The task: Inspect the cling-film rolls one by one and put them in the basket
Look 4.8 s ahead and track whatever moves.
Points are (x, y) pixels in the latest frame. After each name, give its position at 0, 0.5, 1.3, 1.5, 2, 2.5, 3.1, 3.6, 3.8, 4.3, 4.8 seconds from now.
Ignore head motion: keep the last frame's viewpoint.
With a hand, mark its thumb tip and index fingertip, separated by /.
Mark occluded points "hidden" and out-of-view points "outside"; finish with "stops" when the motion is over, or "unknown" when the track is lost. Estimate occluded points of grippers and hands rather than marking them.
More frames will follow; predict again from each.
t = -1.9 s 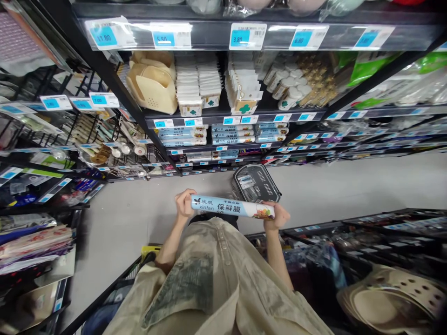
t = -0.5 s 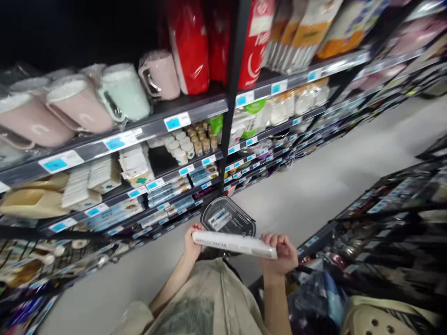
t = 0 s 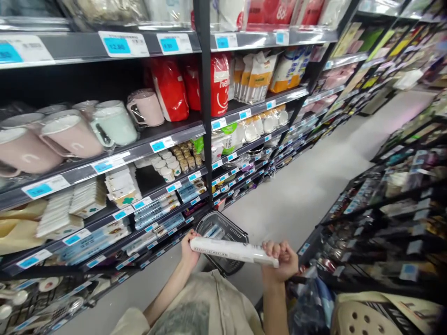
blue and white cling-film roll: (234, 251) (196, 262) (114, 306) (102, 307) (135, 312) (143, 310) (138, 304) (135, 313) (134, 317) (131, 319) (130, 324)
left hand: (195, 238)/(191, 234) (158, 261)/(155, 260) (78, 307)/(85, 298) (55, 315)/(61, 321) (84, 296)/(95, 299) (87, 300)/(102, 299) (94, 282)/(91, 275) (75, 317)/(75, 298) (71, 322)/(72, 305) (66, 321)/(66, 313) (64, 331)/(67, 316)
right hand: (287, 246)/(282, 254) (237, 238)/(233, 248) unknown

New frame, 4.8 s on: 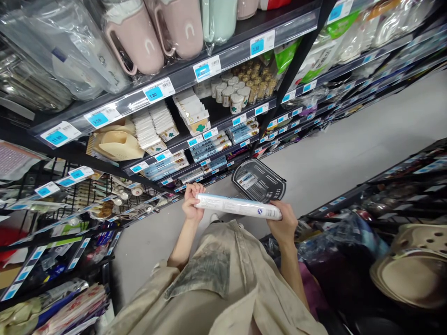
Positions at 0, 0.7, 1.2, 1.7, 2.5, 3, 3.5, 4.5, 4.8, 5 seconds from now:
blue and white cling-film roll: (238, 207) (235, 207) (236, 202) (247, 206) (244, 206) (252, 206) (253, 209) (215, 202) (211, 204) (212, 204)
left hand: (200, 201)/(194, 195) (198, 198)/(192, 195) (190, 190)/(190, 188) (206, 192)/(207, 192) (214, 201)/(214, 190) (218, 205)/(217, 193) (218, 206)/(217, 197) (225, 210)/(222, 196) (221, 214)/(223, 199) (219, 213)/(222, 195)
right hand: (271, 210)/(269, 203) (268, 214)/(267, 203) (275, 213)/(277, 203) (296, 208)/(287, 215) (284, 208)/(275, 206) (285, 213)/(289, 207) (288, 219)/(293, 211) (256, 206)/(255, 214) (252, 207)/(249, 202) (252, 218)/(247, 209)

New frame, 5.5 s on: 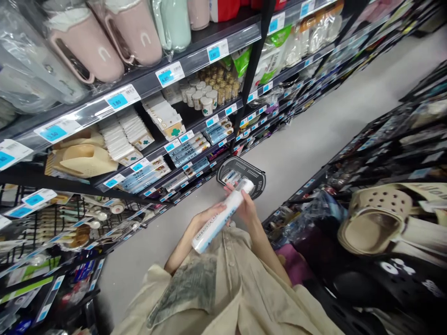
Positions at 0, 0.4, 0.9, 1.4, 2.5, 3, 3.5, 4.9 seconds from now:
blue and white cling-film roll: (223, 215) (240, 200) (238, 200) (245, 190) hidden hidden hidden hidden
left hand: (227, 207)/(235, 207) (215, 208)/(214, 199) (212, 204)/(207, 200) (225, 194)/(226, 188) unknown
right hand: (241, 190)/(235, 185) (275, 192)/(268, 192) (266, 193)/(264, 193) (261, 188)/(260, 186) (232, 192)/(231, 193) (236, 191)/(235, 192) (244, 188)/(245, 189) (249, 182)/(247, 183)

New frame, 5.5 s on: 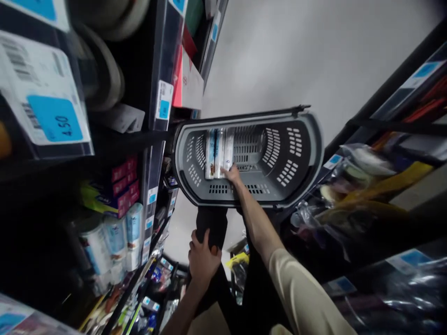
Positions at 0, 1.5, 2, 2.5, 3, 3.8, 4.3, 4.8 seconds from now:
blue and white cling-film roll: (228, 152) outside outside outside outside outside outside outside
left hand: (213, 248)/(207, 229) outside outside outside outside outside outside outside
right hand: (221, 170)/(229, 164) outside outside outside unknown

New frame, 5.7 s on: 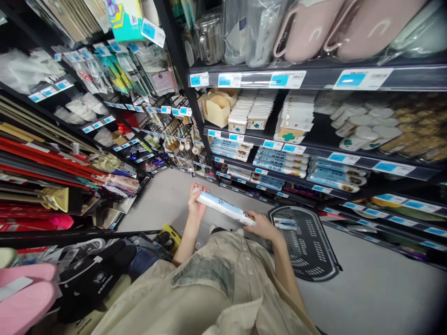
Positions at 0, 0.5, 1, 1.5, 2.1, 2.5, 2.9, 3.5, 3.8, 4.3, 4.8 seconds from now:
blue and white cling-film roll: (226, 208) (228, 202) (228, 195) (239, 211) (238, 205) (237, 207) (235, 209) (247, 205) (248, 207) (252, 210) (251, 207)
left hand: (201, 191)/(196, 188) (201, 187)/(198, 187) (201, 187)/(199, 178) (220, 193)/(215, 192) (205, 183)/(211, 177) (206, 184)/(213, 178) (211, 189)/(209, 184) (210, 190)/(214, 182) (213, 190)/(216, 183) (222, 194)/(222, 189) (215, 188)/(215, 188)
right hand: (246, 227)/(244, 218) (253, 215)/(251, 204) (259, 211)/(256, 205) (267, 228)/(264, 220) (265, 230)/(263, 219) (264, 234)/(262, 223) (261, 235)/(258, 224) (289, 219)/(283, 216) (292, 220)/(283, 220) (292, 221)/(283, 221) (283, 220)/(286, 211)

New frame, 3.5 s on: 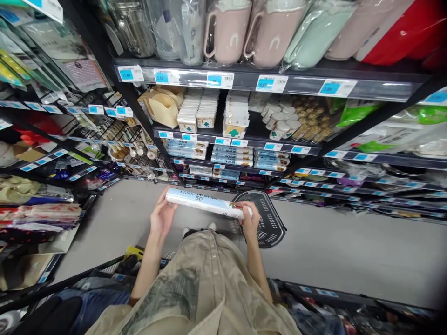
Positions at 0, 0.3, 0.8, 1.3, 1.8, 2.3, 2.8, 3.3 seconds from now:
blue and white cling-film roll: (207, 204) (208, 206) (213, 207) (212, 204) (227, 207) (199, 203) (193, 208) (235, 198)
left hand: (166, 198)/(170, 188) (170, 198)/(173, 189) (180, 200)/(180, 194) (173, 194)/(174, 194) (211, 222)/(211, 203) (174, 201)/(176, 191) (182, 203)/(178, 189) (207, 211)/(207, 197)
right hand: (244, 206)/(239, 205) (246, 207)/(240, 209) (247, 207)/(240, 208) (239, 209)/(241, 200) (219, 210)/(226, 199) (233, 198)/(228, 202) (218, 230)/(214, 218) (224, 204)/(229, 198)

